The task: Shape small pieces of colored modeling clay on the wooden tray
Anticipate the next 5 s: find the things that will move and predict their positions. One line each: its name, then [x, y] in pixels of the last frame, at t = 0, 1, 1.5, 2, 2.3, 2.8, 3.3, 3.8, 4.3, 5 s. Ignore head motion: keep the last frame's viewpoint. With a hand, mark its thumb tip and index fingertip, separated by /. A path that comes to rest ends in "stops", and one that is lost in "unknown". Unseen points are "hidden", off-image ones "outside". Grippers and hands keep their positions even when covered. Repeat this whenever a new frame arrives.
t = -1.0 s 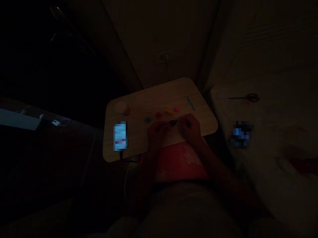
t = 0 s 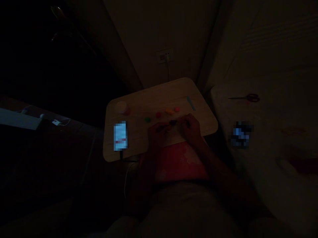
left hand: [170, 127]/[168, 125] [170, 127]/[168, 126] [167, 125]/[168, 124] [165, 123]/[166, 123] [164, 122]/[166, 121] [167, 125]/[167, 123] [166, 124]/[168, 127] [168, 124]/[167, 124] [170, 126]/[169, 125] [170, 126]/[170, 126]
right hand: [183, 123]/[180, 124] [183, 123]/[180, 124] [183, 123]/[180, 124] [174, 122]/[179, 114] [171, 125]/[176, 120] [175, 126]/[174, 122] [174, 126]/[174, 122] [171, 129]/[172, 124] [171, 131]/[170, 126] [171, 129]/[171, 126]

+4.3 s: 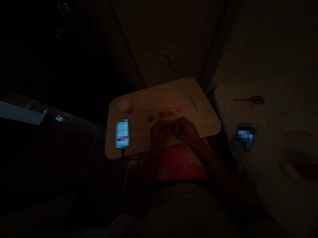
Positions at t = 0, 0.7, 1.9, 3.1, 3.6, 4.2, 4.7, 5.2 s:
dark purple clay piece: [173, 126] [175, 126] [175, 125] [167, 125] [168, 122] [168, 121] [170, 122] [170, 123]
left hand: [172, 126]/[171, 125] [173, 126]/[172, 126] [174, 127]/[172, 124] [165, 121]/[164, 120] [169, 126]/[166, 119] [166, 123]/[167, 117] [169, 124]/[170, 119] [171, 125]/[170, 119]
right hand: [173, 130]/[172, 125] [173, 129]/[173, 126] [175, 128]/[175, 124] [180, 123]/[179, 123] [184, 119]/[187, 127] [180, 123]/[179, 123] stops

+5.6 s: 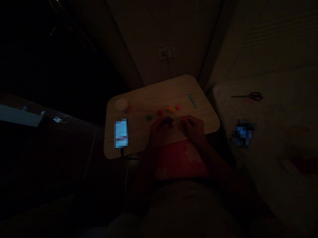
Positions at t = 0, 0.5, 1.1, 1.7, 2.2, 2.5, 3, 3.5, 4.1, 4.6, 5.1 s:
left hand: [169, 123]/[169, 118] [169, 124]/[169, 118] [169, 123]/[170, 118] [169, 123]/[169, 118] [169, 124]/[169, 118] [169, 124]/[169, 118] [169, 123]/[170, 118] [169, 124]/[169, 118] [170, 124]/[169, 118] [173, 126]/[171, 119] [175, 127]/[172, 121]
right hand: [182, 119]/[181, 124] [184, 118]/[180, 115] [183, 118]/[183, 125] [181, 120]/[182, 117] [183, 118]/[181, 116] [183, 119]/[183, 118] [183, 119]/[183, 120] [181, 119]/[182, 118] [185, 117]/[182, 121] [178, 124]/[180, 122] [178, 125]/[178, 123]

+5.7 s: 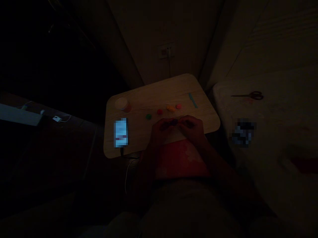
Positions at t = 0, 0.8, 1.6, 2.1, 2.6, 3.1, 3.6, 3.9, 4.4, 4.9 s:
left hand: [175, 127]/[172, 121] [176, 127]/[174, 121] [175, 126]/[174, 121] [172, 123]/[173, 121] [171, 123]/[171, 122] [173, 125]/[174, 125] [171, 125]/[171, 125] [172, 124]/[171, 124] [172, 124]/[171, 125] [170, 123]/[168, 118]

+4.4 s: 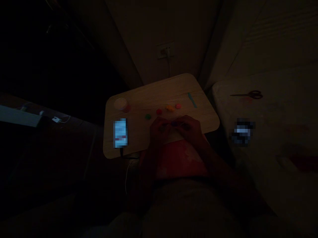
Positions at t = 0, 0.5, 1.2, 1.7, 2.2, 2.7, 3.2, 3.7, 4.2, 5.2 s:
green clay piece: [148, 116] [148, 116] [148, 116] [148, 116] [147, 118] [166, 119] [171, 123] [174, 127] stops
left hand: [172, 124]/[170, 125] [169, 123]/[167, 118] [171, 126]/[168, 121] [168, 127]/[166, 120] [149, 119]/[149, 115] [168, 117]/[170, 115] [178, 123]/[177, 118] [176, 128]/[176, 127] [173, 126]/[176, 131] [175, 131]/[176, 131]
right hand: [173, 127]/[173, 123] [176, 125]/[174, 120] [174, 125]/[172, 120] [175, 126]/[172, 120] [178, 125]/[175, 117] [178, 119]/[177, 118] [174, 122]/[172, 121] [175, 126]/[173, 125] [174, 126]/[174, 129] [174, 131]/[174, 136]

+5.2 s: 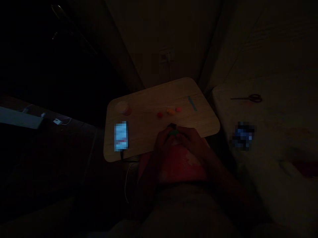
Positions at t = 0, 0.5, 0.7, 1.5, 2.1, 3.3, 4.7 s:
left hand: [175, 135]/[176, 134] [177, 133]/[175, 141] [177, 134]/[176, 141] [178, 134]/[178, 138] [180, 134]/[178, 135] [173, 130]/[173, 137] [177, 135]/[177, 134]
right hand: [175, 134]/[175, 139] [175, 134]/[178, 142] [177, 134]/[180, 143] [177, 137]/[175, 140] [178, 133]/[180, 141] [179, 133]/[177, 132] [180, 135]/[175, 135]

